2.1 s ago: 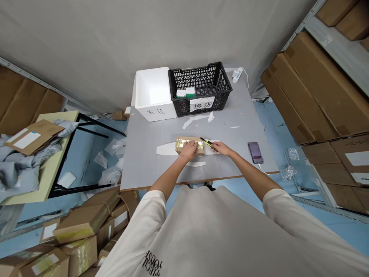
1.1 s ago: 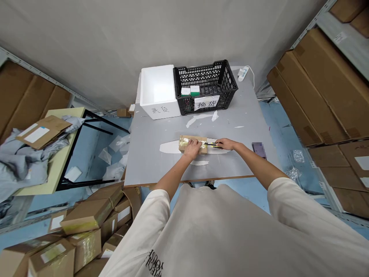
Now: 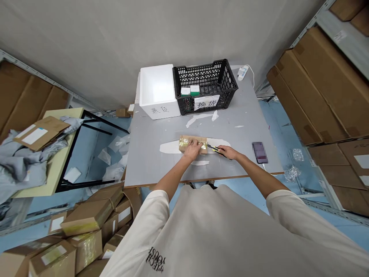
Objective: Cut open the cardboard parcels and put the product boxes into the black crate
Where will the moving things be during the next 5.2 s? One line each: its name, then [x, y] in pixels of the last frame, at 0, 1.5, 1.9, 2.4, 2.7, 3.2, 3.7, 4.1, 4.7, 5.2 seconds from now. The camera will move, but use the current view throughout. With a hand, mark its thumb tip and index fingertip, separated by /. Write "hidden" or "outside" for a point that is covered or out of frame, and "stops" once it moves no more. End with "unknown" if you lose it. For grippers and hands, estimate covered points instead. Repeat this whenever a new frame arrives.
left hand: [198, 152]/[201, 146] [198, 153]/[201, 146] [198, 152]/[202, 146] [204, 152]/[205, 142] [205, 153]/[206, 146] [205, 153]/[207, 146] [204, 152]/[206, 146] [199, 143]/[202, 138] stops
right hand: [218, 151]/[217, 153] [218, 155]/[217, 156] [218, 154]/[217, 155] [218, 154]/[217, 155] [218, 153]/[217, 154] [215, 151]/[214, 151] [218, 155]/[217, 157] [220, 152]/[220, 152] [218, 154]/[214, 147] [217, 151]/[215, 144]

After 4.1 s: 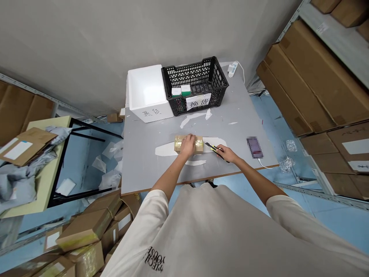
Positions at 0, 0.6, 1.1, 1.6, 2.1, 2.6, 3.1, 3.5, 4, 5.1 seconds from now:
black and yellow utility knife: [216, 149] [212, 149] [212, 146] [219, 138] [222, 140] stops
left hand: [194, 143]/[196, 138] [194, 143]/[196, 138] [194, 144]/[195, 138] [194, 145]/[195, 139] [184, 151]/[185, 144] [181, 152]/[179, 145] [181, 155]/[176, 148] [181, 155]/[179, 149] [184, 160]/[184, 155] [182, 160]/[177, 141]
right hand: [216, 150]/[215, 150] [213, 152]/[210, 146] [212, 150]/[210, 143] [218, 143]/[218, 137] [222, 145]/[224, 141] [212, 143]/[212, 138] [202, 139]/[201, 134] [199, 138]/[196, 136] [200, 143]/[196, 136] [196, 145]/[194, 137]

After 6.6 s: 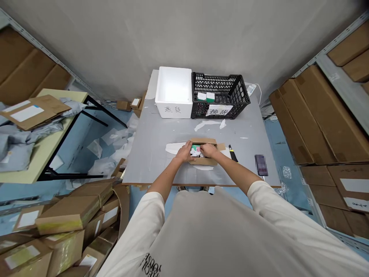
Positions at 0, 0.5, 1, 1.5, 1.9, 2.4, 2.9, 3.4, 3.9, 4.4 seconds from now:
small taped cardboard parcel: [203, 152] [202, 152] [203, 151] [205, 152] [206, 153] [208, 154] [206, 154] [198, 148] stops
green and white product box: [199, 150] [202, 150] [203, 149] [204, 150] [204, 149] [205, 150] [205, 143] [231, 129] [228, 145] [229, 145]
left hand: [195, 161]/[194, 142] [195, 161]/[194, 142] [195, 161]/[195, 142] [196, 162]/[195, 143] [198, 159]/[197, 143] [200, 159]/[199, 143] [198, 158]/[196, 142] [191, 157]/[187, 140] [191, 156]/[191, 142] [195, 157]/[195, 157]
right hand: [201, 149]/[201, 151] [200, 150]/[197, 147] [201, 152]/[198, 147] [204, 153]/[200, 147] [204, 155]/[201, 147] [205, 156]/[204, 147] [210, 149]/[211, 138] [234, 132]/[241, 125] [229, 150]/[238, 140] [212, 154]/[211, 153]

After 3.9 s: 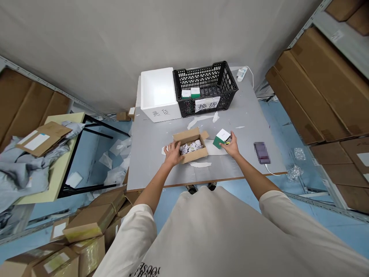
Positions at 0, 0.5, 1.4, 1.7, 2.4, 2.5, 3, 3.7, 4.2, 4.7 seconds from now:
small taped cardboard parcel: [191, 146] [190, 146] [157, 143] stops
green and white product box: [222, 138] [223, 139] [223, 139] [223, 139] [219, 140] [220, 139] [219, 141] [204, 145] stops
left hand: [183, 157]/[181, 143] [188, 157]/[188, 157] [150, 157]/[154, 152] [149, 157]/[152, 151] [197, 147]/[199, 141] [207, 147]/[208, 140] [221, 147]/[217, 136] [203, 153]/[201, 140] stops
right hand: [221, 144]/[230, 131] [204, 150]/[204, 149] [170, 147]/[170, 149] [167, 147]/[167, 147] [218, 138]/[214, 134] [226, 138]/[222, 131] [224, 147]/[222, 134] [208, 152]/[205, 140] [209, 151]/[205, 145] [208, 151]/[204, 145]

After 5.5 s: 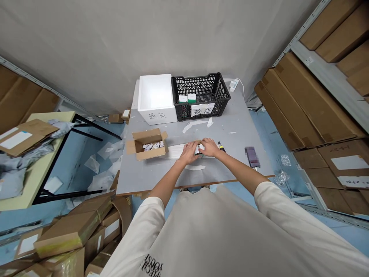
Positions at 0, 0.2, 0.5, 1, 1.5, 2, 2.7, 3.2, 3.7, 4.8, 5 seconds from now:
light green bottle: hidden hidden hidden [197, 147] [197, 146] [201, 137] [200, 136] [203, 134] [201, 136] stops
left hand: [199, 156]/[201, 144] [197, 155]/[201, 145] [197, 156]/[199, 148] [197, 156]/[195, 152] [197, 155]/[195, 145] [200, 155]/[194, 137] [203, 142]/[198, 136] [205, 142]/[198, 130] [206, 144]/[199, 132] [205, 143]/[199, 132] [201, 138]/[198, 131]
right hand: [200, 149]/[199, 144] [205, 146]/[201, 140] [207, 146]/[202, 145] [199, 151]/[200, 149] [197, 152]/[199, 146] [206, 132]/[208, 126] [206, 131]/[203, 132] [205, 134]/[205, 133] stops

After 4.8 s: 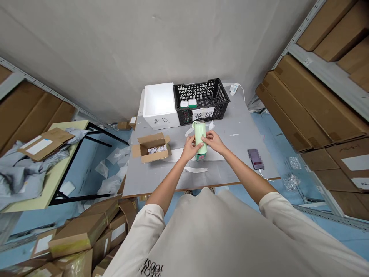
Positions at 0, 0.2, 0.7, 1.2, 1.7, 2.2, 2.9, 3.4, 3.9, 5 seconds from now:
light green bottle: [200, 138] [200, 137] [200, 139] [194, 136] [194, 140] [201, 141] [204, 138] [200, 141] [199, 143] [202, 151]
left hand: [204, 144]/[199, 134] [200, 140]/[197, 134] [196, 137]/[199, 140] [199, 143]/[194, 135] [195, 143]/[192, 133] [205, 146]/[204, 136] [198, 152]/[199, 146] [195, 154]/[195, 147] [192, 154]/[193, 145] [193, 157]/[194, 149]
right hand: [203, 139]/[206, 136] [204, 138]/[206, 136] [203, 136]/[206, 135] [198, 144]/[199, 134] [196, 146]/[195, 131] [203, 141]/[199, 123] [209, 140]/[206, 127] [205, 143]/[203, 131] [204, 145]/[203, 134] [200, 156]/[203, 145]

